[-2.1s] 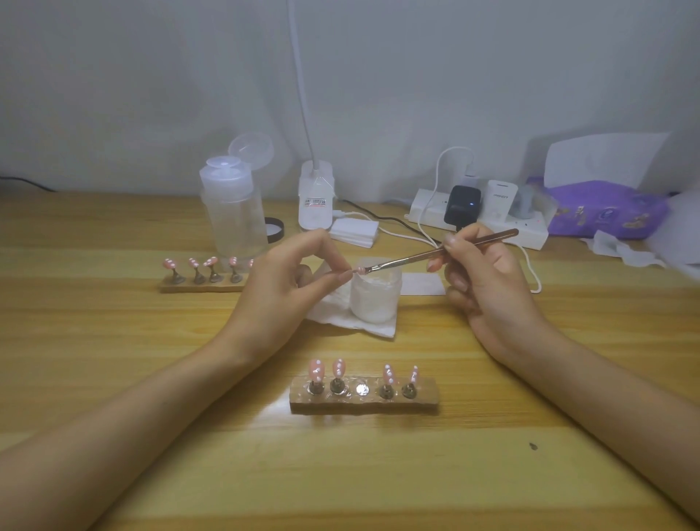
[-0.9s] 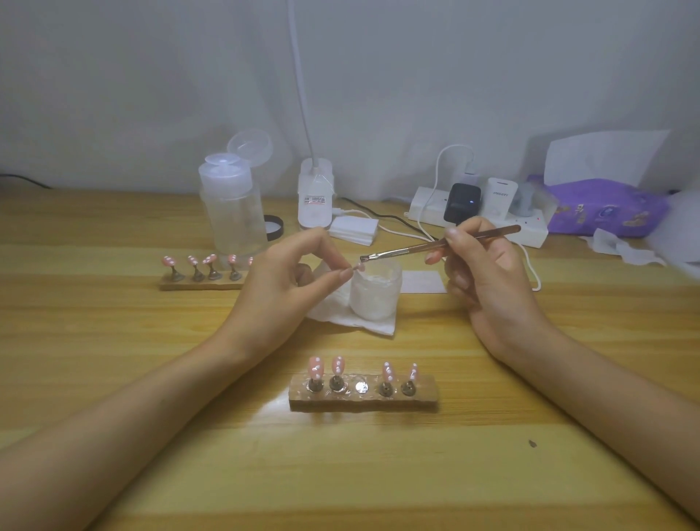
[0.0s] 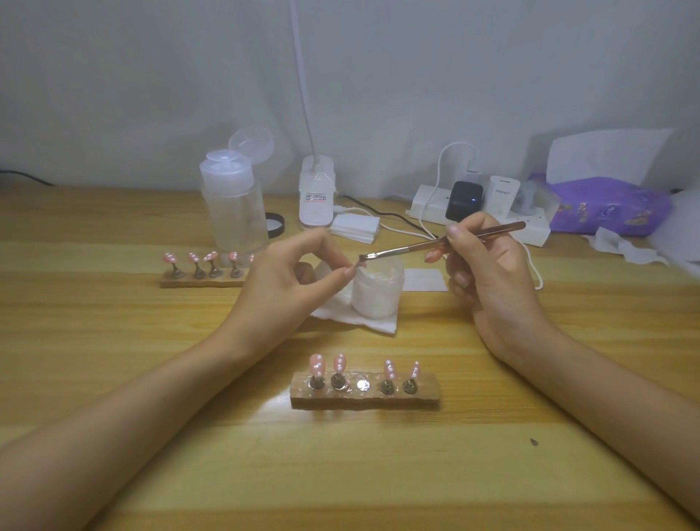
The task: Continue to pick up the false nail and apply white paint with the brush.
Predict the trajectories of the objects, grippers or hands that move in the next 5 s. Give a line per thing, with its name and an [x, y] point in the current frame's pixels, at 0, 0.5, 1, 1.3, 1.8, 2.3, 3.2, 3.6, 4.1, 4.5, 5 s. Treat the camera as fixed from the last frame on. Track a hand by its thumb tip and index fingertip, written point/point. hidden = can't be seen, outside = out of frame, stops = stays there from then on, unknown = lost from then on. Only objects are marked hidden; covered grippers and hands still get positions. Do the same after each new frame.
thin brown nail brush: [442, 242] [457, 245] [486, 240] [490, 240] [498, 243] [504, 234] [496, 238] [497, 237] [467, 226] [429, 239] [445, 244]
pink dotted false nail on metal stand: [360, 264] [349, 249] [359, 263] [361, 263] [359, 267] [335, 227] [376, 384] [360, 375] stops
pink dotted false nail on metal stand: [388, 378] [388, 378] [388, 378] [388, 378] [388, 378] [388, 378] [388, 378] [388, 377] [403, 329] [350, 221] [349, 254]
left hand: [352, 271]/[340, 279] [344, 256]/[342, 256] [353, 266]/[348, 269] [356, 267]/[346, 273] [355, 270]/[343, 276] [344, 238]/[349, 236] [399, 398]/[386, 373] [400, 390]/[395, 369] [407, 333]/[397, 334] [346, 231]/[343, 238] [346, 261]/[342, 262]
right hand: [447, 225]/[460, 241] [460, 228]/[474, 238] [485, 227]/[503, 234] [492, 226]/[508, 234] [492, 238]/[497, 238] [505, 230]/[510, 228] [495, 228]/[503, 228] [497, 228]/[504, 226] [459, 204]/[479, 219] [414, 227]/[431, 241] [448, 225]/[463, 237]

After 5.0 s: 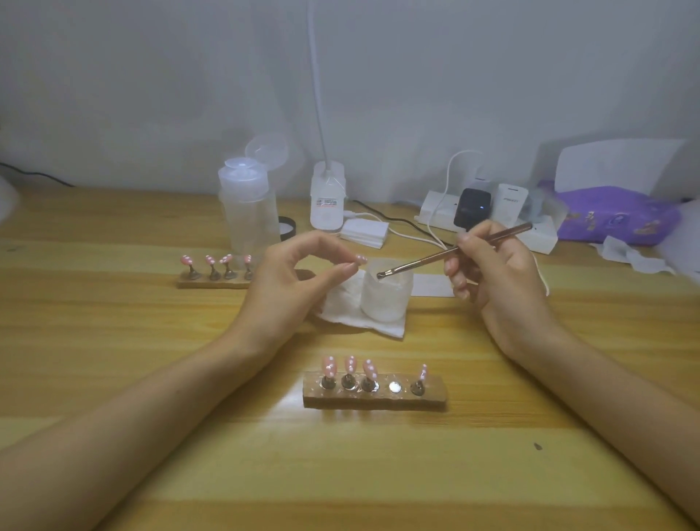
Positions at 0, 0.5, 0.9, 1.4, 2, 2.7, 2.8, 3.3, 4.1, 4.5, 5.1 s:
pink dotted false nail on metal stand: [360, 259] [367, 268] [370, 271] stops
left hand: [357, 266]/[353, 267] [360, 275]/[355, 272] [362, 277]/[359, 279] [362, 277]/[354, 280] [359, 278]/[352, 280] [360, 279]/[352, 280] [360, 280]/[353, 280] [361, 280]/[351, 284] [367, 283]/[354, 285] stops

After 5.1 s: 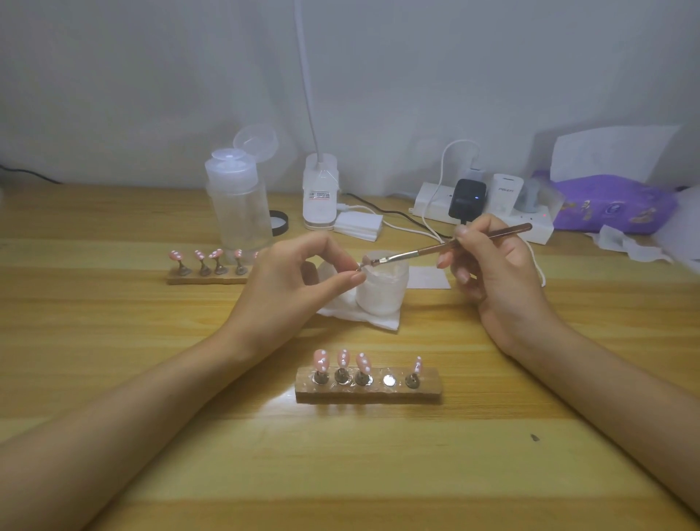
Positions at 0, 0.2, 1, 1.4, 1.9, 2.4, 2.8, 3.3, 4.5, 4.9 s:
thin brown nail brush: [450, 245] [448, 248] [444, 243] [453, 242] [451, 244] [450, 245] [454, 244] [456, 243] [504, 226] [500, 240]
right hand: [456, 224]/[473, 241] [451, 226]/[468, 243] [450, 220]/[465, 241] [456, 220]/[472, 240] [455, 220]/[470, 240] [452, 222]/[467, 242] [457, 220]/[476, 238] [460, 219]/[474, 239] [504, 206]/[524, 222] [498, 233]/[504, 230]

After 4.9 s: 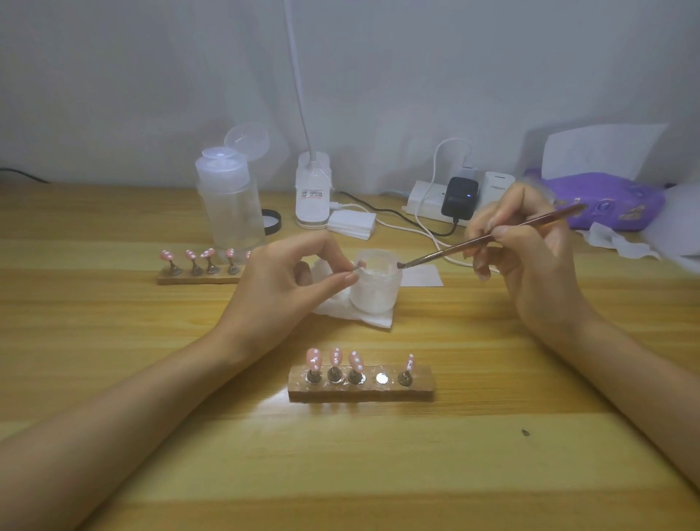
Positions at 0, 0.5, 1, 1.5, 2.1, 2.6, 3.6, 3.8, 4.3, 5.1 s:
thin brown nail brush: [491, 238] [499, 233] [494, 235] [490, 237] [491, 237] [490, 237] [427, 230] [424, 238] [443, 241] [439, 235]
pink dotted false nail on metal stand: [360, 266] [340, 243] [347, 241] [414, 395] [403, 377] [387, 368] stops
pink dotted false nail on metal stand: [407, 370] [407, 370] [407, 370] [407, 370] [407, 370] [409, 366] [346, 225] [346, 237] [353, 251] [357, 259]
left hand: [354, 277]/[342, 279] [338, 254]/[336, 252] [365, 246]/[354, 249] [430, 405]/[422, 390] [425, 389]/[407, 369] [424, 383]/[408, 361] [353, 235]/[347, 235] [348, 246]/[347, 246] [351, 259]/[347, 257] [350, 269]/[342, 268]
right hand: [489, 231]/[495, 228] [503, 227]/[516, 224] [496, 226]/[509, 223] [494, 228]/[504, 225] [494, 229]/[503, 224] [493, 227]/[503, 224] [416, 215]/[429, 232] [411, 222]/[425, 238] [449, 218]/[464, 236] [454, 211]/[462, 232]

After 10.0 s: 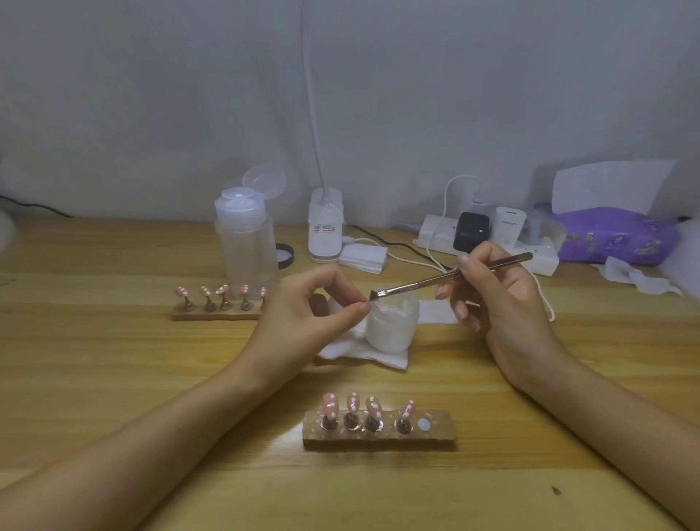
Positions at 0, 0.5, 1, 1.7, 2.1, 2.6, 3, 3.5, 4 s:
thin brown nail brush: [452, 276] [489, 273] [510, 278] [456, 282] [455, 284] [460, 279] [458, 282] [466, 279] [463, 281]
right hand: [464, 251]/[470, 272] [491, 249]/[509, 271] [504, 266]/[509, 262] [468, 257]/[472, 281] [465, 258]/[468, 280] [471, 256]/[473, 277] [469, 258]/[470, 279] [475, 256]/[480, 278] [469, 256]/[473, 276]

